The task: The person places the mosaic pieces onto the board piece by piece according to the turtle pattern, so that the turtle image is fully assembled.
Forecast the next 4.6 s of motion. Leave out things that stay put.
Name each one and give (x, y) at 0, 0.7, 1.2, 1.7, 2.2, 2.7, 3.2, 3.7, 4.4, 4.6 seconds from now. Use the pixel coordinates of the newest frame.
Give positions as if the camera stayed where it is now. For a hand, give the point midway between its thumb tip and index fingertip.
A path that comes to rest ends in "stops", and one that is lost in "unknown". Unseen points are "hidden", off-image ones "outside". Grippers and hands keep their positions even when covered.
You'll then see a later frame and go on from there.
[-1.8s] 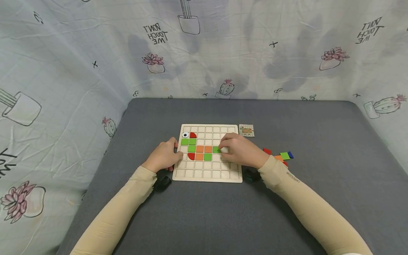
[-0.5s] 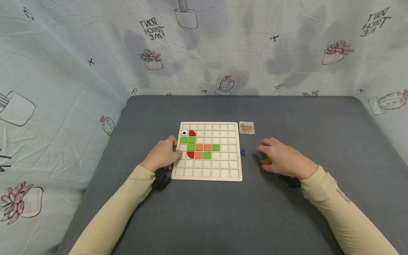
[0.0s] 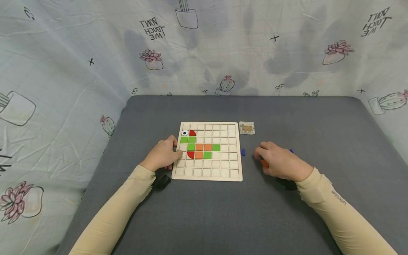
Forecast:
orange square tile: (264, 163) (261, 161) (245, 157) (224, 153) (218, 153) (216, 155) stops
right hand: (261, 164) (256, 163) (241, 162) (221, 159) (213, 158) (215, 160) (216, 158) (235, 155) (276, 158) (278, 159)

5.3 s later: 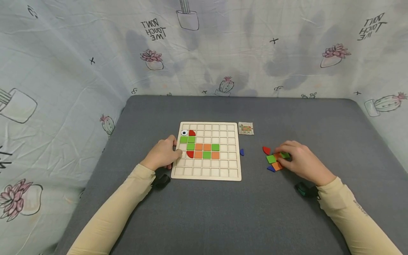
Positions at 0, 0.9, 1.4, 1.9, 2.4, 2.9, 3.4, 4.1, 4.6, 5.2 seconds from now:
orange square tile: (277, 155) (269, 152) (245, 148) (228, 146) (225, 147) stops
right hand: (275, 158) (266, 155) (241, 153) (225, 150) (221, 150) (221, 152) (222, 151) (243, 146) (263, 150) (267, 158)

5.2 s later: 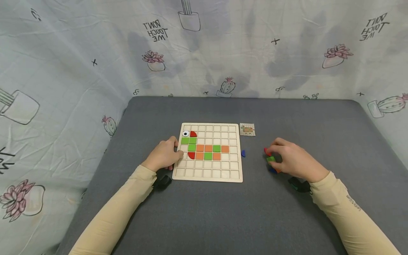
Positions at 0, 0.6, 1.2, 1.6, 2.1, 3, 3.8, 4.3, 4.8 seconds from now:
green square tile: (271, 159) (271, 160) (271, 161) (265, 157) (244, 155) (226, 156) stops
right hand: (267, 161) (267, 163) (266, 164) (260, 161) (239, 160) (222, 160) stops

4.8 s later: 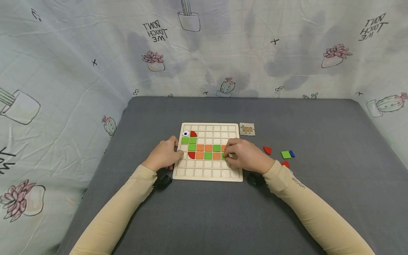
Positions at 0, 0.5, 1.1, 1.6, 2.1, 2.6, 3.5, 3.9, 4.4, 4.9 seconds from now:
green square tile: (286, 154) (286, 154) (286, 154) (286, 154) (286, 155) (285, 155) (241, 145) (222, 140) (210, 140) (210, 140)
right hand: (225, 160) (236, 156) (265, 152) (276, 159) (284, 158) (283, 157) (237, 147) (218, 144) (205, 143) (204, 143)

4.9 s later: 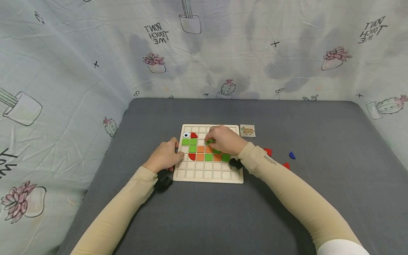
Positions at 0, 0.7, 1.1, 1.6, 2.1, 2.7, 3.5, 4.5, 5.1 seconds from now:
orange square tile: (279, 169) (279, 169) (279, 169) (279, 169) (279, 169) (280, 170) (278, 168) (230, 141) (218, 140)
right hand: (205, 144) (205, 145) (210, 143) (227, 145) (255, 153) (279, 173) (272, 173) (226, 147) (213, 146)

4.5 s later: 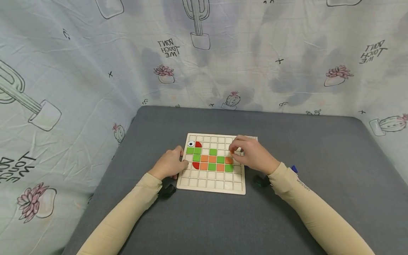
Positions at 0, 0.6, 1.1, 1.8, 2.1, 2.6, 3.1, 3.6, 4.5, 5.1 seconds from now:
orange square tile: (234, 150) (222, 148) (221, 152) (220, 152) (220, 152) (220, 152) (220, 152) (220, 152) (220, 152) hidden
red quarter-circle tile: (270, 164) (270, 164) (270, 164) (270, 164) (270, 164) (270, 164) (270, 164) (269, 164) (246, 153) (213, 149)
right hand: (229, 156) (217, 154) (217, 156) (228, 153) (244, 153) (265, 157) (271, 163) (267, 167) (243, 157) (209, 153)

